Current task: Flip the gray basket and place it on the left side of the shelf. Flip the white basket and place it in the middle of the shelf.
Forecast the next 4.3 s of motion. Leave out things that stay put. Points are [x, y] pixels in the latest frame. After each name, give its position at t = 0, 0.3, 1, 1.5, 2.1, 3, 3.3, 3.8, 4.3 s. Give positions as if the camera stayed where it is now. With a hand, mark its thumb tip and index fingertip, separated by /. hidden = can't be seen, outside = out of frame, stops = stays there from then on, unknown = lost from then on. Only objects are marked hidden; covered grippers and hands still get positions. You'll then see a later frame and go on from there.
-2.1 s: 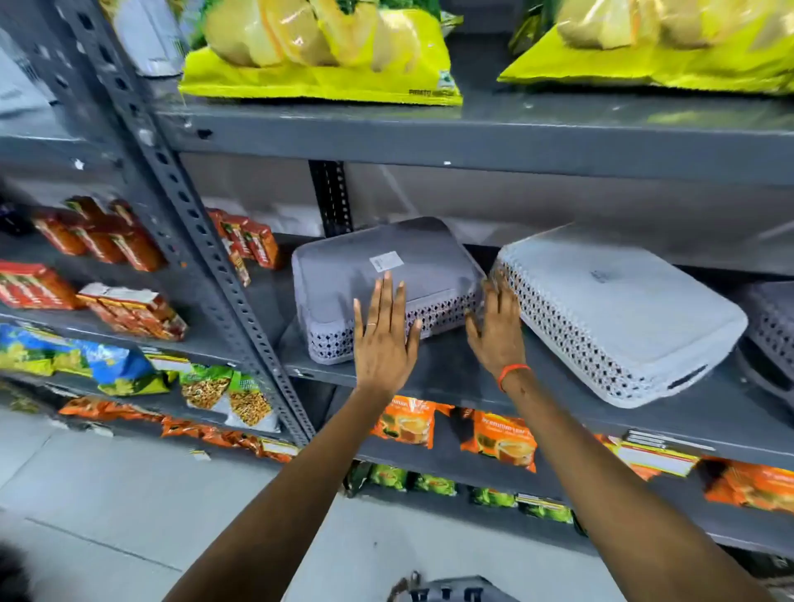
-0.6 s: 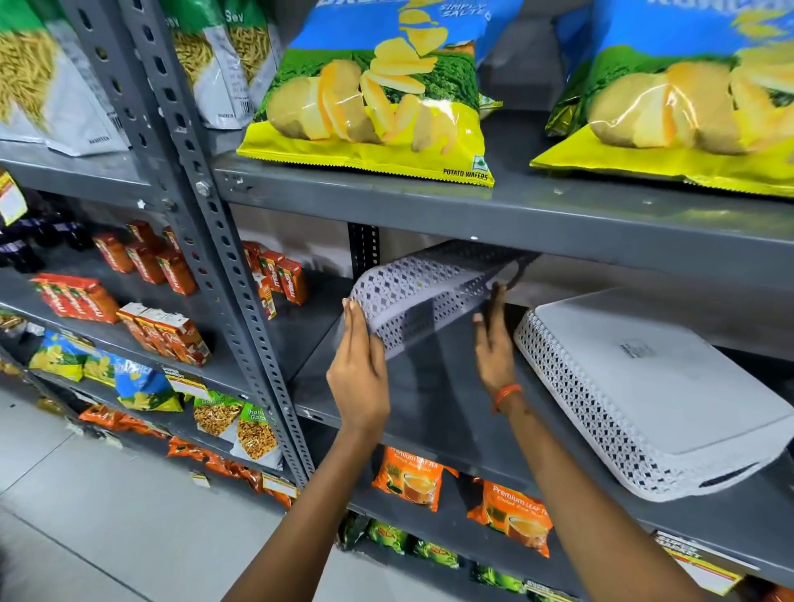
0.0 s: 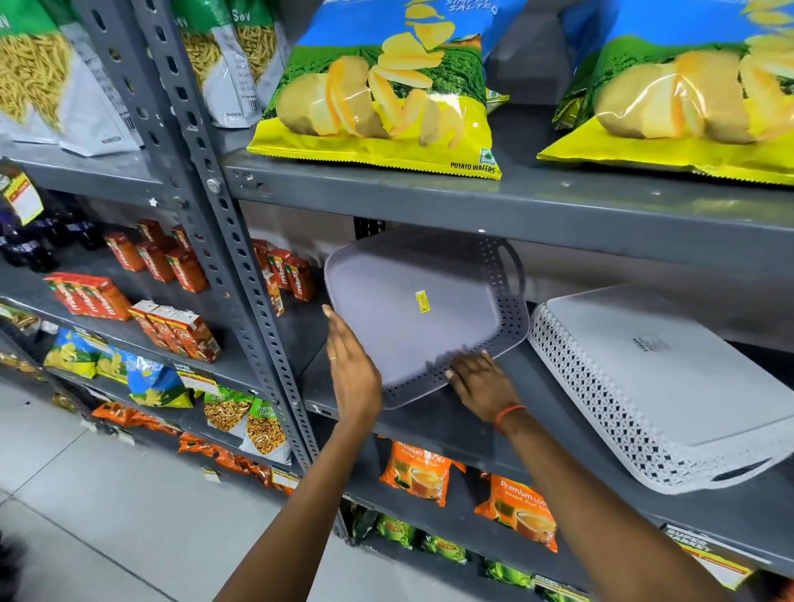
gray plastic basket: [424, 310] [423, 322] [414, 332] [416, 338] [414, 337] [385, 334] stops
white plastic basket: [664, 382] [664, 382] [664, 382] [664, 382] [664, 382] [664, 382] [664, 382] [654, 380] [700, 337]
left hand: [353, 350]/[325, 310] [356, 337]/[331, 314] [349, 391]/[364, 370] [335, 402]/[354, 370] [332, 394]/[350, 370] [480, 360]/[473, 317] [558, 382]/[548, 345] [564, 408]/[558, 376] [576, 417]/[600, 365]
right hand: [446, 368]/[453, 362] [441, 353]/[448, 346] [449, 385]/[448, 378] [437, 398]/[435, 386] [437, 404]/[431, 386] [526, 362]/[546, 319] [680, 437]/[690, 406] [711, 492]/[711, 469] outside

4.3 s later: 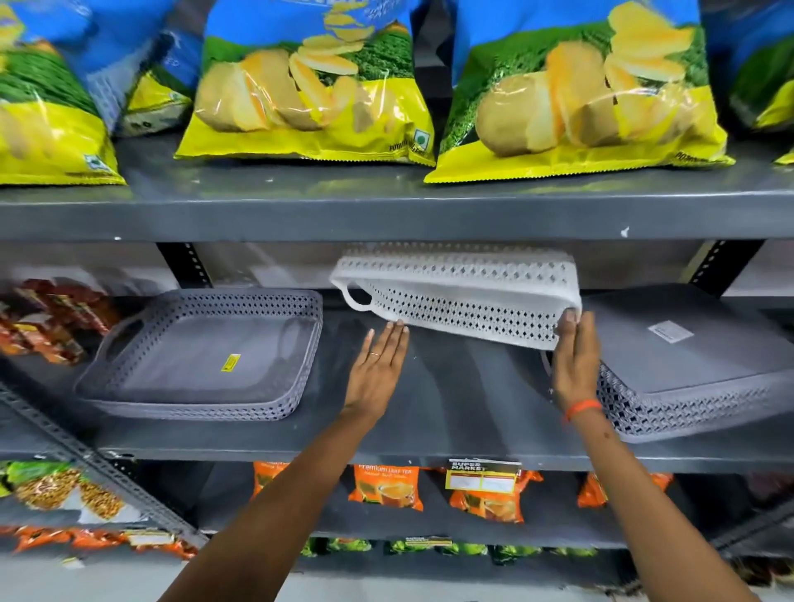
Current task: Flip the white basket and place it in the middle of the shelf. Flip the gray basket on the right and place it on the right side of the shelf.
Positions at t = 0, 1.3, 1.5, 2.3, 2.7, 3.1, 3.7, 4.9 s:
white plastic basket: [459, 293] [440, 309] [441, 317] [424, 343] [422, 347] stops
gray plastic basket: [682, 360] [682, 360] [682, 360] [682, 360] [682, 360] [682, 360] [611, 358] [584, 329]
left hand: [385, 387]/[394, 335] [377, 411]/[401, 380] [388, 411]/[403, 381] [356, 396]/[353, 398] [348, 398]/[345, 400] [440, 366]/[433, 351] [562, 395]/[559, 379] [577, 341]/[565, 346]
right hand: [568, 311]/[556, 325] [493, 353]/[500, 353] [493, 352]/[498, 342] [469, 396]/[463, 388] [461, 405]/[456, 396] [508, 373]/[522, 340] [765, 410]/[751, 407] [677, 355]/[668, 378]

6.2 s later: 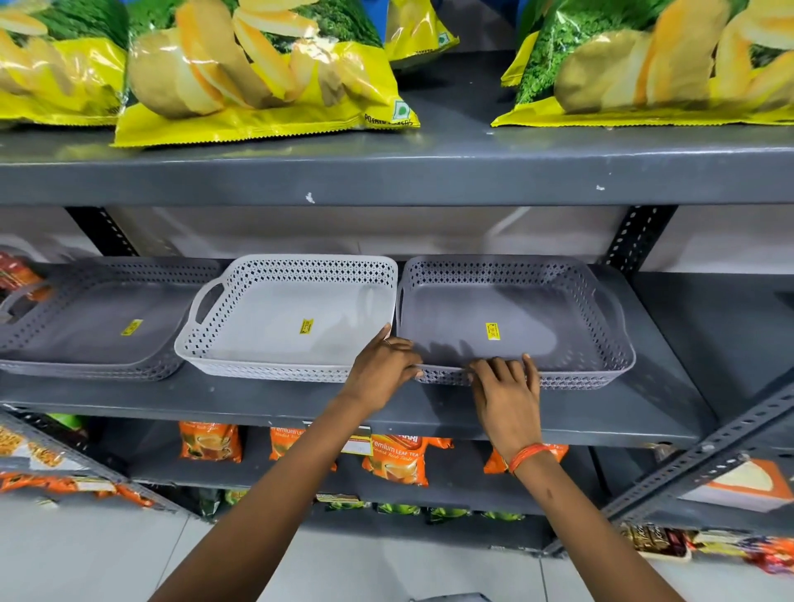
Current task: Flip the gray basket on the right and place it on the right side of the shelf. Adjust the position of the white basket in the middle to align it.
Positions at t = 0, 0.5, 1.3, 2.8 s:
white plastic basket: [295, 317] [295, 317] [293, 318] [289, 334]
left hand: [420, 365]/[419, 359] [391, 343]/[389, 320] [208, 305]/[212, 295] [202, 317]/[213, 305]
right hand: [481, 378]/[476, 370] [427, 343]/[438, 344] [397, 313]/[403, 301] [393, 328]/[398, 315]

